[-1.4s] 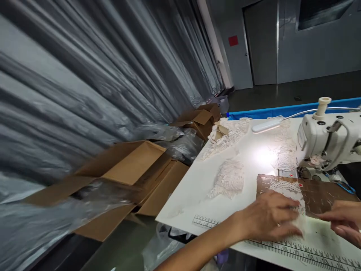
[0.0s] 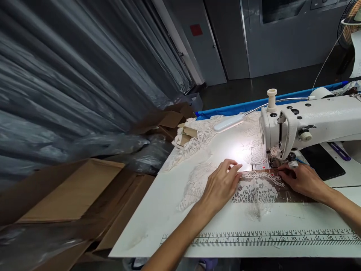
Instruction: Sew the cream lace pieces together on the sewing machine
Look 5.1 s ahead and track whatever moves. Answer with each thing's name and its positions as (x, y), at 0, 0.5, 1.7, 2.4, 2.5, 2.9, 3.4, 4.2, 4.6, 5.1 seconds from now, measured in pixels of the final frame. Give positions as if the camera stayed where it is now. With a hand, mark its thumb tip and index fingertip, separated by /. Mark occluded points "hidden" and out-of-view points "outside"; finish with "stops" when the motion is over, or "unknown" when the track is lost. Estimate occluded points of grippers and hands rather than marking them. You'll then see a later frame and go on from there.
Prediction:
cream lace piece: (257, 191) (259, 192) (256, 194) (251, 187) (252, 188) (255, 185) (253, 175) (255, 172) stops
left hand: (240, 173)/(243, 167) (269, 181)/(270, 180) (265, 178)/(266, 183) (266, 169)/(263, 167) (265, 165)/(264, 162) (263, 166)/(264, 168) (267, 188)/(266, 188) (265, 185)/(264, 188) stops
right hand: (278, 172)/(278, 172) (281, 173)/(277, 174) (268, 188)/(267, 186) (269, 188)/(272, 186) (269, 187)/(268, 183) (273, 183)/(265, 183) (278, 174)/(272, 177) (275, 177)/(267, 170) (279, 176)/(270, 169) (279, 176)/(270, 170)

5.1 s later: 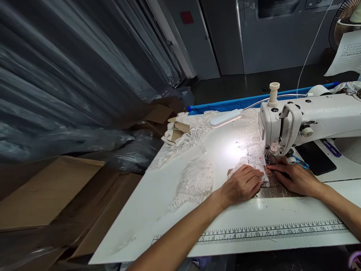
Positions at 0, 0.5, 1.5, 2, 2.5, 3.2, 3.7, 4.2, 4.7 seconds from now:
cream lace piece: (252, 169) (251, 171) (253, 170) (256, 166) (256, 168) (256, 167) (256, 166) (257, 164) (257, 162)
left hand: (262, 181)/(263, 182) (266, 187)/(263, 183) (263, 182)/(263, 172) (266, 175)/(266, 167) (263, 172)/(267, 167) (261, 173)/(267, 167) (263, 173)/(268, 167) (263, 172)/(270, 166) (262, 170)/(269, 164)
right hand: (276, 172)/(266, 166) (278, 184)/(263, 184) (279, 183)/(264, 184) (278, 180)/(265, 180) (279, 179)/(269, 176) (279, 178)/(271, 177) (279, 181)/(267, 179) (280, 180)/(266, 175) (282, 178)/(267, 174)

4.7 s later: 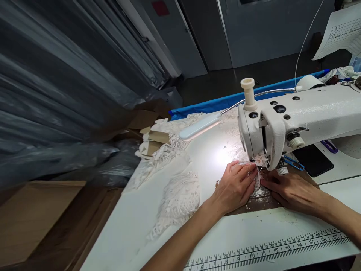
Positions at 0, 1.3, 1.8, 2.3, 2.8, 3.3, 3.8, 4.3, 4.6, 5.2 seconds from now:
cream lace piece: (248, 170) (244, 170) (244, 168) (244, 169) (242, 170) (241, 166) (241, 163) (239, 159) stops
left hand: (253, 180)/(261, 172) (254, 180)/(259, 173) (254, 181)/(259, 173) (254, 182)/(259, 172) (255, 182)/(257, 173) (253, 178)/(257, 170) (255, 172)/(254, 168) (253, 171)/(256, 174) (255, 171)/(257, 175) (255, 176)/(257, 176)
right hand: (278, 185)/(261, 182) (272, 185)/(259, 182) (273, 185)/(258, 182) (273, 185)/(259, 182) (273, 186)/(259, 181) (273, 183)/(259, 178) (273, 180)/(262, 171) (274, 178)/(267, 176) (270, 182)/(259, 174) (270, 184)/(259, 179)

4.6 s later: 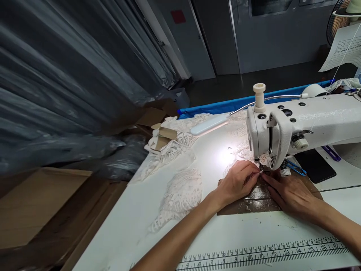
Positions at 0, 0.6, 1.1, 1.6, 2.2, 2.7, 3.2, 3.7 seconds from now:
left hand: (258, 172)/(259, 176) (257, 177)/(259, 178) (260, 176)/(261, 178) (258, 175)/(261, 176) (257, 181)/(260, 181) (256, 191)/(262, 184) stops
right hand: (271, 185)/(261, 176) (272, 187)/(260, 181) (273, 186)/(262, 179) (275, 181)/(264, 177) (272, 186)/(261, 180) (273, 182)/(263, 176) (273, 177)/(266, 175) (270, 186)/(261, 180)

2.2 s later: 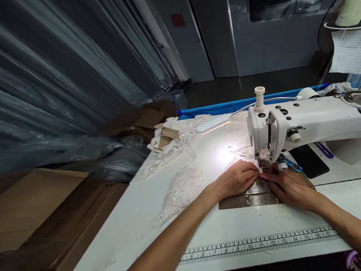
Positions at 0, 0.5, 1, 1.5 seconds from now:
left hand: (257, 176)/(259, 177) (255, 186)/(261, 179) stops
right hand: (270, 181)/(260, 177) (271, 178)/(262, 173) (271, 173)/(265, 172) (269, 181)/(260, 176)

